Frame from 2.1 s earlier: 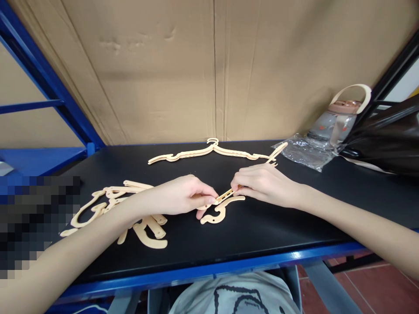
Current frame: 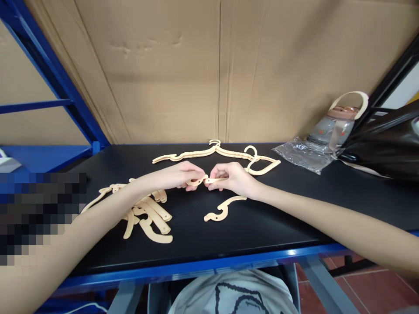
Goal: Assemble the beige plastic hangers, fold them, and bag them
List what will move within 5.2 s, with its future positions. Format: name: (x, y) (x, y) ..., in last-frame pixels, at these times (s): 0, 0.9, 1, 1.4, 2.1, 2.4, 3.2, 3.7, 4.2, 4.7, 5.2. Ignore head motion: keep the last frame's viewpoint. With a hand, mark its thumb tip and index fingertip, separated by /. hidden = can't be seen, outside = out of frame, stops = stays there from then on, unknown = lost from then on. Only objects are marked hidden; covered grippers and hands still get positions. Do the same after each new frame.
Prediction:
beige plastic hanger with hook: (247, 171) (245, 173) (245, 172) (245, 175) (241, 169) (231, 161) (214, 147) (181, 175) (191, 173) (190, 178) (184, 175)
beige notched hanger end piece: (197, 181) (195, 188) (195, 188) (195, 186) hidden hidden hidden (90, 171) (156, 161) (137, 168) (119, 176)
beige notched hanger end piece: (224, 208) (224, 208) (224, 208) (224, 208) (224, 208) (224, 208) (224, 208) (224, 208) (224, 208) (222, 208) (239, 199)
left hand: (203, 181)/(193, 186) (204, 185)/(196, 195) (201, 184)/(193, 194) (202, 189)/(193, 192) (195, 176)/(187, 182) (184, 166)/(176, 171) (205, 163)/(198, 150) (223, 187)/(223, 182) (223, 180)/(227, 178) (218, 184)/(220, 184) (214, 181)/(218, 179)
right hand: (207, 188)/(212, 184) (204, 195)/(209, 188) (205, 194)/(210, 187) (205, 190)/(210, 184) (208, 182)/(206, 171) (212, 175)/(207, 165) (232, 166)/(242, 174) (226, 183)/(229, 184) (234, 174)/(231, 166) (218, 220)/(215, 209) (232, 203)/(236, 204)

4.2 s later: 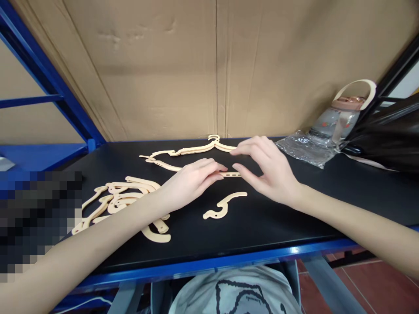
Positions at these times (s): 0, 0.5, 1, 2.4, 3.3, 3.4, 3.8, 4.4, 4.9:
beige plastic hanger with hook: (189, 170) (188, 175) (182, 172) (196, 173) stops
beige notched hanger end piece: (150, 158) (130, 165) (112, 175) (126, 172) (123, 171) (123, 171) (122, 167) (125, 169) (123, 173)
beige notched hanger end piece: (224, 204) (221, 205) (239, 196) (251, 165) (250, 158) (251, 158) (249, 160) (248, 163) (251, 168)
left hand: (222, 176)/(226, 175) (217, 181)/(219, 181) (213, 177)/(217, 175) (234, 178)/(233, 176) (239, 170)/(243, 170) (240, 170)/(243, 170) (241, 170)/(240, 171) (241, 168)/(241, 172) (240, 172)/(242, 175)
right hand: (234, 170)/(230, 161) (217, 218)/(214, 206) (232, 200)/(236, 201) (242, 176)/(252, 177) (252, 160)/(257, 169) (252, 161)/(258, 170) (251, 163)/(257, 173) (261, 167)/(256, 172) (256, 168)/(261, 176)

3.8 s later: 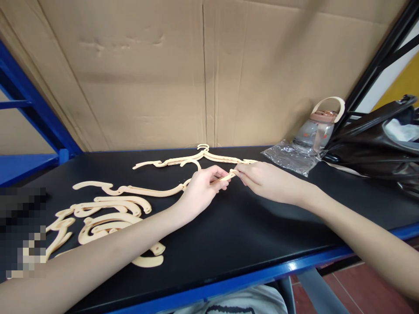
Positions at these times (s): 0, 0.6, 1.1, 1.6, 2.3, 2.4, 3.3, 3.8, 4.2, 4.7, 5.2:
beige plastic hanger with hook: (186, 184) (187, 184) (185, 185) (184, 183) (182, 175) (186, 159) (205, 142) (204, 147) (204, 149) stops
beige notched hanger end piece: (96, 185) (99, 187) (96, 192) (94, 195) (104, 189) (110, 189) hidden hidden hidden hidden hidden
beige notched hanger end piece: (238, 172) (237, 174) (241, 179) (242, 181) (247, 176) (249, 169) hidden hidden hidden hidden hidden
left hand: (230, 182)/(230, 183) (230, 181)/(230, 184) (229, 185)/(231, 187) (228, 186)/(230, 189) (226, 183)/(234, 173) (224, 178)/(233, 166) (179, 153)/(177, 159) (178, 156)/(177, 160) (178, 157)/(178, 161) (183, 162)/(179, 159) (181, 161)/(178, 161)
right hand: (240, 175)/(246, 185) (250, 179)/(246, 184) (245, 180)/(250, 187) (243, 182)/(251, 191) (236, 184)/(245, 185) (237, 176)/(247, 179) (240, 152)/(248, 158) (237, 159)/(240, 161) (237, 158)/(238, 161) (237, 162)/(237, 160) (237, 162)/(238, 162)

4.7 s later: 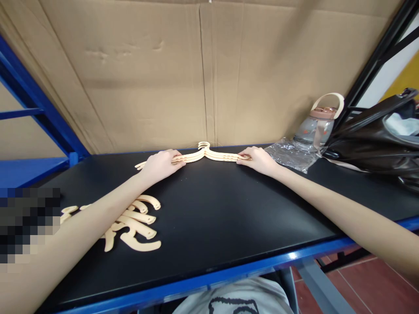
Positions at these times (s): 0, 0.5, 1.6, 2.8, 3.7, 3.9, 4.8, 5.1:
right hand: (237, 161)/(237, 158) (237, 161)/(238, 161) (238, 159)/(240, 160) (251, 164)/(252, 160) (251, 162)/(255, 162) stops

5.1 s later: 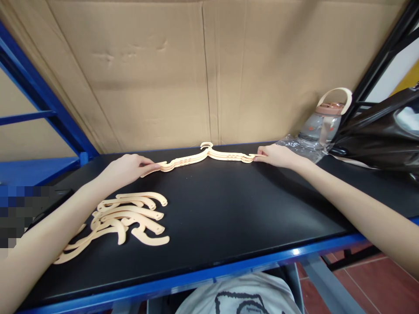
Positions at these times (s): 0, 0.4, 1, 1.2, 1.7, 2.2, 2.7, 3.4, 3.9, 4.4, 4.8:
left hand: (160, 165)/(155, 170) (161, 166)/(152, 171) (159, 166)/(146, 174) (158, 166)/(145, 174) (157, 167)/(147, 173) (156, 168)/(147, 173) (164, 167)/(150, 172) (163, 165)/(155, 167) (162, 165)/(151, 172) stops
right hand: (254, 157)/(262, 159) (254, 157)/(261, 159) (253, 156)/(261, 159) (253, 157)/(261, 159) (253, 158)/(262, 160) (254, 157)/(265, 162) (256, 157)/(270, 162) (253, 157)/(260, 154) (251, 156)/(257, 156) (249, 161)/(257, 158) (247, 166)/(256, 162)

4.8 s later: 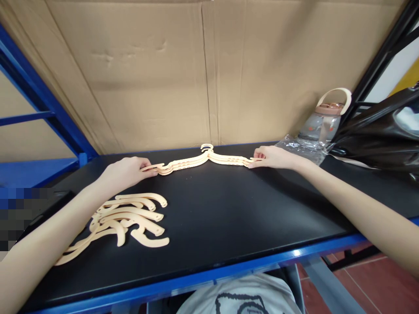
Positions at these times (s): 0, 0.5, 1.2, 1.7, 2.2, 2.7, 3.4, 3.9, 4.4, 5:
left hand: (158, 170)/(149, 173) (170, 172)/(165, 170) (174, 170)/(169, 169) (176, 171)/(170, 168) (176, 168)/(172, 169) (176, 169)/(174, 168) (176, 169)/(171, 165) (168, 169)/(167, 164) (170, 169)/(167, 164) (172, 171)/(168, 165)
right hand: (248, 167)/(256, 162) (244, 167)/(249, 164) (243, 163)/(248, 163) (245, 164)/(252, 162) (244, 161)/(250, 161) stops

